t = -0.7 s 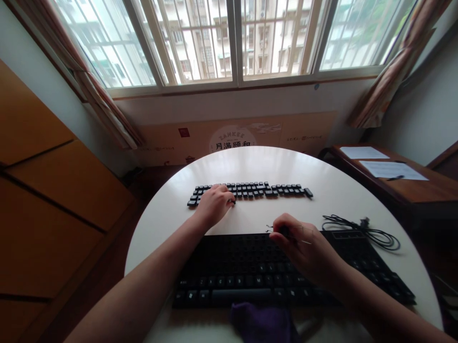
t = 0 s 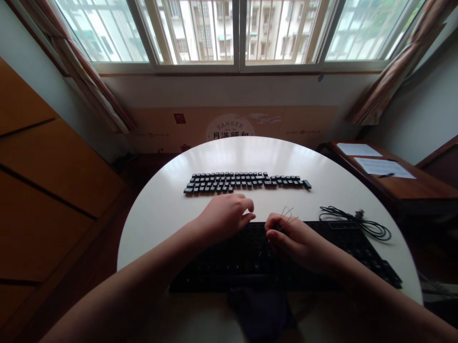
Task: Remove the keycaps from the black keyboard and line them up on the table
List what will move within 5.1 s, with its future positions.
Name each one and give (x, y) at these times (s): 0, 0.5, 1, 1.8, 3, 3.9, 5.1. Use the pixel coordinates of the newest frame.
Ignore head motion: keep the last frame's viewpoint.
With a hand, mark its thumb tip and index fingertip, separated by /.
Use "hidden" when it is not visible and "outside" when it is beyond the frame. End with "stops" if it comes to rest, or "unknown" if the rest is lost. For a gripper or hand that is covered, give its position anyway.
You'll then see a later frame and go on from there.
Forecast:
wire keycap puller: (276, 231) (272, 242) (295, 228) (324, 210) (305, 224) (289, 244) (324, 211)
black keycap: hidden hidden (269, 235) (249, 198) (238, 190) stops
left hand: (252, 216)/(250, 214) (259, 225)/(251, 225) (260, 225)/(254, 224) (250, 202)/(249, 199) (237, 185)/(237, 189) (272, 228)/(263, 226) (260, 215)/(266, 216)
right hand: (265, 234)/(269, 239) (258, 254)/(267, 255) (286, 227)/(286, 234) (309, 210)/(309, 214) (298, 222)/(299, 227) (273, 260)/(280, 259) (309, 211)/(310, 216)

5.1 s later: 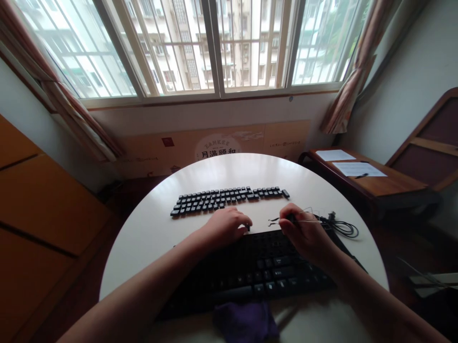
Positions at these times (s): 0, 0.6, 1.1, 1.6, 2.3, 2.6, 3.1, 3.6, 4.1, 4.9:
wire keycap puller: (291, 219) (289, 222) (288, 226) (277, 240) (276, 251) (283, 237) (284, 242) (287, 238) stops
black keycap: (248, 228) (229, 206) stops
black keycap: hidden hidden hidden hidden hidden (264, 244) (266, 239) (252, 229) (236, 208) (234, 206)
left hand: (244, 229)/(250, 230) (228, 208)/(232, 207) (227, 206)/(231, 202) (253, 240)/(254, 242) (257, 240)/(258, 237) (259, 237)/(261, 234) (265, 245)/(269, 240) (250, 232)/(256, 229) (236, 208)/(238, 209) (235, 208)/(239, 208)
right hand: (278, 221)/(282, 225) (275, 225)/(278, 228) (274, 228)/(277, 230) (268, 244)/(272, 251) (262, 263)/(269, 265) (277, 234)/(279, 241) (270, 246)/(274, 247) (274, 238)/(277, 241) stops

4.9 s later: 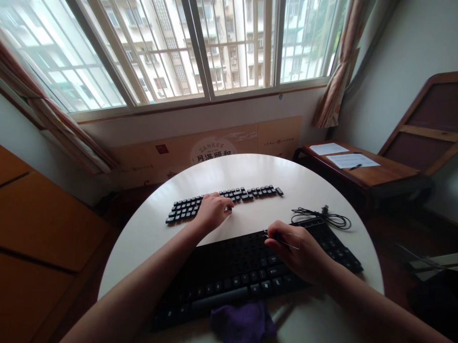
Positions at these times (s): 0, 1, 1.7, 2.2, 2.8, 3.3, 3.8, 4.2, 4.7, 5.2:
wire keycap puller: (278, 237) (280, 240) (281, 239) (278, 242) (275, 250) (284, 241) (285, 236) (286, 223) hidden hidden
black keycap: hidden hidden hidden hidden hidden (263, 251) (262, 230) (262, 224) (255, 215) (244, 211)
left hand: (229, 211)/(233, 210) (229, 208)/(228, 209) (228, 208)/(228, 206) (259, 221)/(259, 222) (262, 230)/(260, 232) (262, 226)/(260, 229) (264, 227)/(268, 223) (261, 228)/(263, 218) (255, 218)/(252, 210) (221, 231)/(213, 236)
right hand: (265, 242)/(270, 243) (266, 242)/(272, 245) (267, 242)/(272, 246) (270, 231)/(275, 245) (263, 249)/(268, 262) (276, 227)/(280, 243) (275, 232)/(274, 240) (296, 218)/(286, 232) (260, 219)/(250, 211) (247, 214)/(243, 212)

